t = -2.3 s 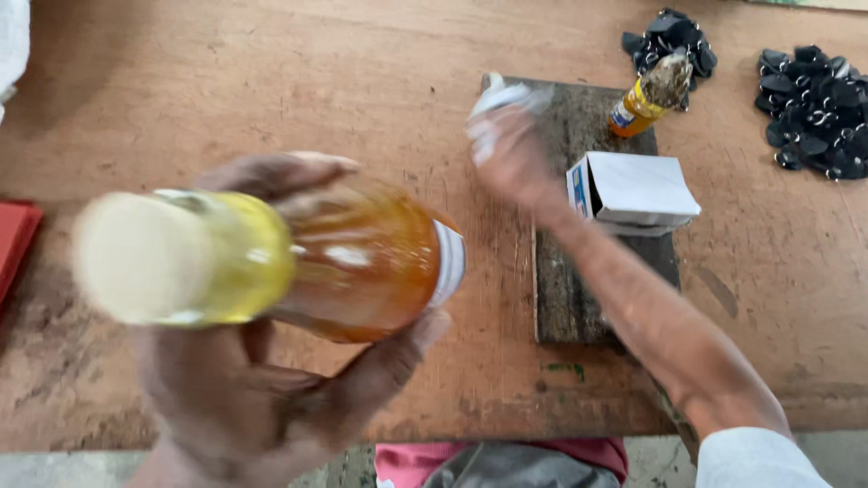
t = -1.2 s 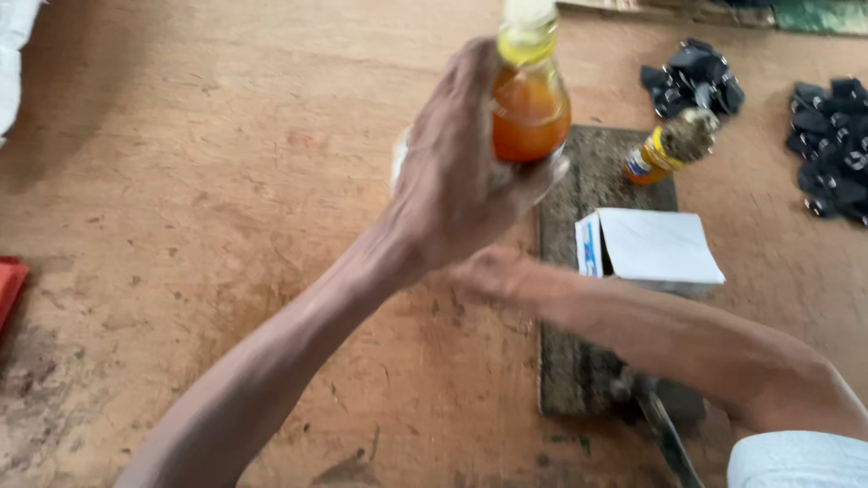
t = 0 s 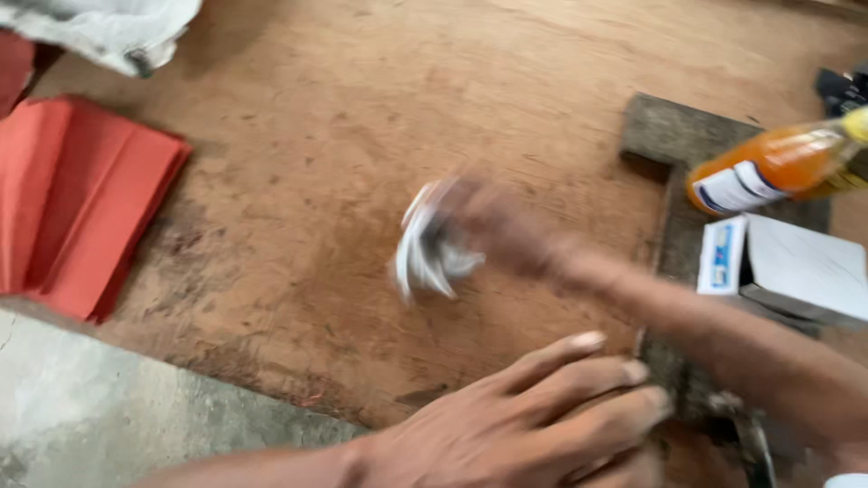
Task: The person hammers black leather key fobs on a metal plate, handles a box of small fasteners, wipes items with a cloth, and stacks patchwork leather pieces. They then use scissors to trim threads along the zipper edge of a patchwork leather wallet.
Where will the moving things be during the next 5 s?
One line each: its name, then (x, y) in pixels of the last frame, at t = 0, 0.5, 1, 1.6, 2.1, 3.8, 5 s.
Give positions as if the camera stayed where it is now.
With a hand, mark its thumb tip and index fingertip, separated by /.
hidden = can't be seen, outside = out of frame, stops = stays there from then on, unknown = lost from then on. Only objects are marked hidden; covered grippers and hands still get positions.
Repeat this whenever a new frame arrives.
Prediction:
white wiping cloth: (434, 244) (166, 441) (448, 223) (428, 257) (429, 256) (327, 188) (327, 188)
left hand: (578, 474)/(620, 438) (496, 449)/(517, 402) (462, 215)/(461, 181) (445, 285)/(436, 269) (450, 282)/(432, 278) outside (114, 10)/outside
right hand: (451, 209)/(433, 202) (249, 360)/(225, 357) (471, 261)/(469, 234) (443, 323)/(443, 295) (446, 317)/(446, 291) outside outside

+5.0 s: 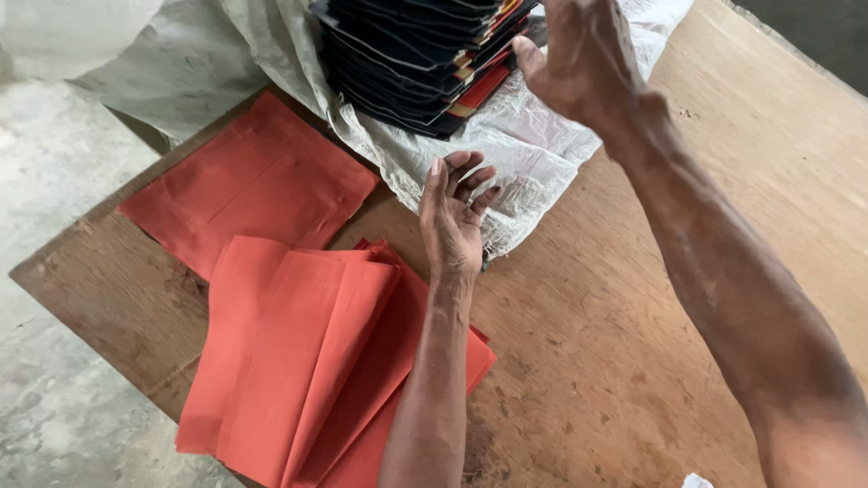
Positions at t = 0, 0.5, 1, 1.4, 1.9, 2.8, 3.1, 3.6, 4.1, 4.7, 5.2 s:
stack of patchwork leather panels: (420, 24) (406, 29) (471, 87) (506, 127) (699, 241) (584, 431) stops
patchwork leather panel with red lining: (251, 183) (251, 183) (251, 183) (251, 183) (251, 183) (251, 183) (269, 168) (419, 156) (646, 423) (591, 402) outside
left hand: (437, 164)/(465, 155) (462, 168)/(483, 163) (469, 164)/(480, 141) (499, 175)/(470, 148) (536, 308)/(561, 197) (401, 232)/(354, 196) (404, 236)/(356, 200) (401, 226)/(388, 228) (385, 229)/(373, 242) (515, 290)/(509, 273) (591, 376)/(577, 345)
right hand: (514, 36)/outside (509, 15)/(513, 29) (530, 142)/(523, 89) (595, 165)/(558, 162) (738, 269)/(713, 247) (424, 237)/(422, 203) (364, 186)/(389, 131) (522, 96)/(550, 74) outside outside/(641, 468) outside

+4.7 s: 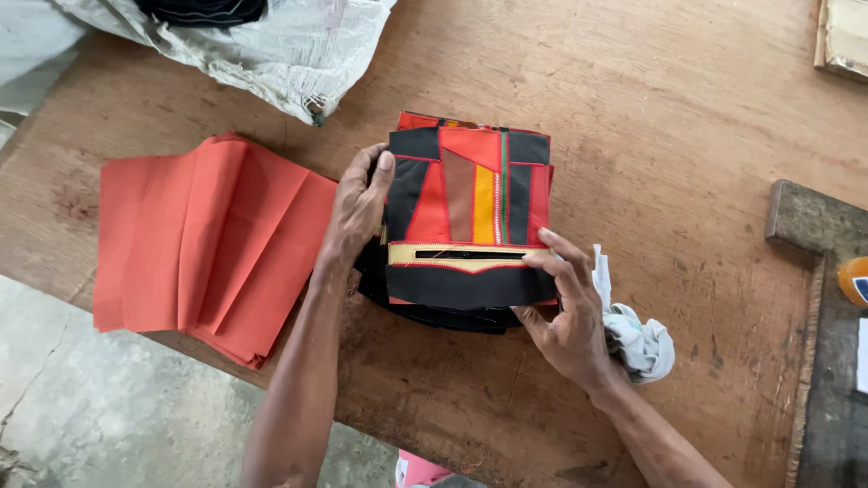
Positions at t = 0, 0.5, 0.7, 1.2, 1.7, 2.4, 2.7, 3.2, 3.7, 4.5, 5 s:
patchwork leather panel with red lining: (468, 217) (556, 257) (604, 268) (569, 287) (553, 289) (611, 306) (647, 344) (546, 276) (542, 295) (551, 297) (516, 216)
left hand: (391, 152)/(394, 145) (478, 203)/(471, 187) (477, 205)/(479, 188) (502, 255)/(522, 218) (489, 244)/(496, 205) (546, 370)/(581, 345) (574, 428)/(608, 393) (463, 220)/(476, 209) (459, 226)/(464, 200) (454, 219)/(472, 194) (420, 193)/(399, 145)
right hand: (511, 300)/(531, 260) (607, 341)/(617, 304) (688, 306)/(688, 285) (651, 208)/(651, 194) (635, 245)/(629, 228) (626, 237)/(618, 219) (626, 236)/(609, 244) (654, 223)/(607, 227) (620, 255)/(631, 203) (654, 230)/(634, 199) (663, 226)/(622, 211)

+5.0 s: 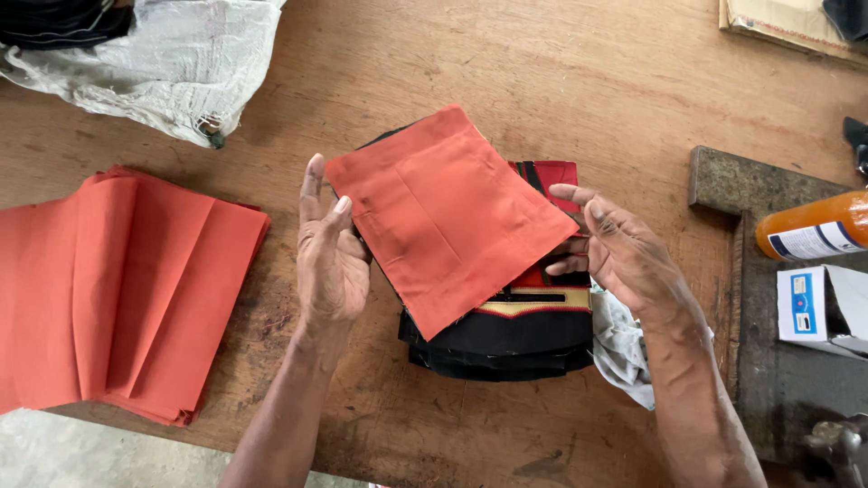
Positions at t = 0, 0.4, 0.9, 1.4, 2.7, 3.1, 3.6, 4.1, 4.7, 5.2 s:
patchwork leather panel with red lining: (445, 217) (451, 215) (459, 225) (460, 231) (459, 212) (452, 214) (449, 209) (468, 232) (474, 245) (474, 247)
left hand: (345, 204)/(318, 154) (325, 194)/(338, 164) (363, 206)/(361, 168) (343, 195)/(370, 181) (365, 210)/(370, 184) (362, 209)/(370, 185) (370, 217)/(367, 175) (373, 219)/(377, 183) (386, 222)/(392, 192) (366, 213)/(350, 188)
right hand: (594, 205)/(556, 194) (592, 203)/(554, 195) (612, 206)/(571, 218) (588, 210)/(554, 208) (588, 218)/(565, 191) (623, 194)/(551, 197) (564, 237)/(551, 218) (609, 207)/(558, 218) (602, 203)/(551, 218) (576, 226)/(565, 237)

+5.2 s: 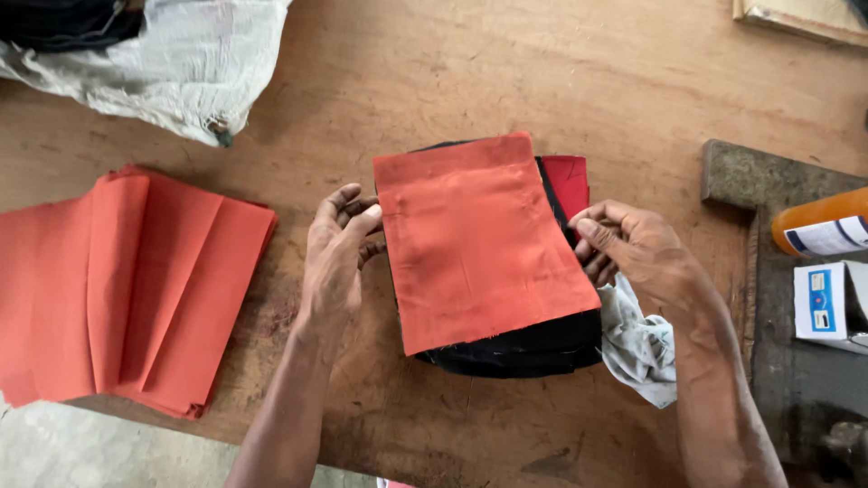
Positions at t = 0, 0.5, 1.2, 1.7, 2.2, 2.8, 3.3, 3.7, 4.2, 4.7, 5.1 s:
white wiping cloth: (637, 344) (637, 344) (637, 344) (637, 344) (637, 344) (637, 344) (679, 344) (691, 361) (728, 405) stops
patchwork leather panel with red lining: (481, 244) (483, 246) (485, 242) (482, 239) (479, 254) (433, 248) (415, 186) (416, 176) (318, 120) (495, 244) (399, 199)
left hand: (373, 210)/(357, 186) (404, 220)/(396, 187) (382, 204)/(388, 191) (366, 195)/(377, 186) (395, 222)/(390, 199) (368, 231)/(355, 213) (355, 195)/(368, 176) (350, 186)/(365, 172) (340, 213)/(328, 205) (438, 299)/(471, 250) (349, 253)/(349, 236)
right hand: (585, 223)/(574, 233) (583, 273)/(578, 252) (589, 247)/(577, 248) (613, 228)/(605, 214) (621, 240)/(623, 231) (619, 233)/(624, 203) (663, 327)/(647, 290) (661, 340)/(679, 291) (652, 325)/(613, 281) (568, 277)/(550, 250) (582, 262)/(584, 196)

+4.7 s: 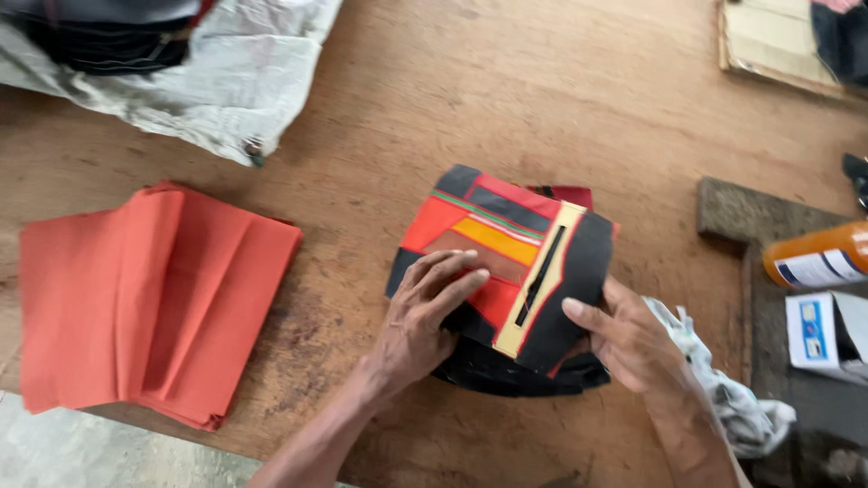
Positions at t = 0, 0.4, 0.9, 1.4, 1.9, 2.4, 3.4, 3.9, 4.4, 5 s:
white wiping cloth: (732, 396) (732, 396) (780, 411) (672, 452) (771, 472) (774, 487) stops
stack of patchwork leather panels: (522, 371) (522, 371) (522, 371) (522, 371) (522, 371) (463, 277) (506, 284) (505, 284) (488, 272) (488, 272)
patchwork leather panel with red lining: (505, 267) (416, 221) (587, 301) (665, 328) (724, 348) (724, 348) (724, 348) (749, 334) (749, 353) (730, 357)
left hand: (448, 318)/(482, 272) (364, 272)/(363, 256) (494, 320)/(494, 273) (586, 309)/(588, 259) (473, 276)/(450, 222) (435, 280)/(399, 253) (531, 407)/(522, 311) (529, 396)/(516, 311) (613, 340)/(623, 283) (588, 336)/(605, 279)
right hand: (573, 301)/(554, 275) (590, 284)/(590, 224) (648, 384)/(659, 330) (652, 439)/(682, 409) (746, 482)/(813, 469) (591, 378)/(600, 334) (558, 399)/(608, 322) (761, 391)/(739, 380) outside (862, 402)/(855, 373)

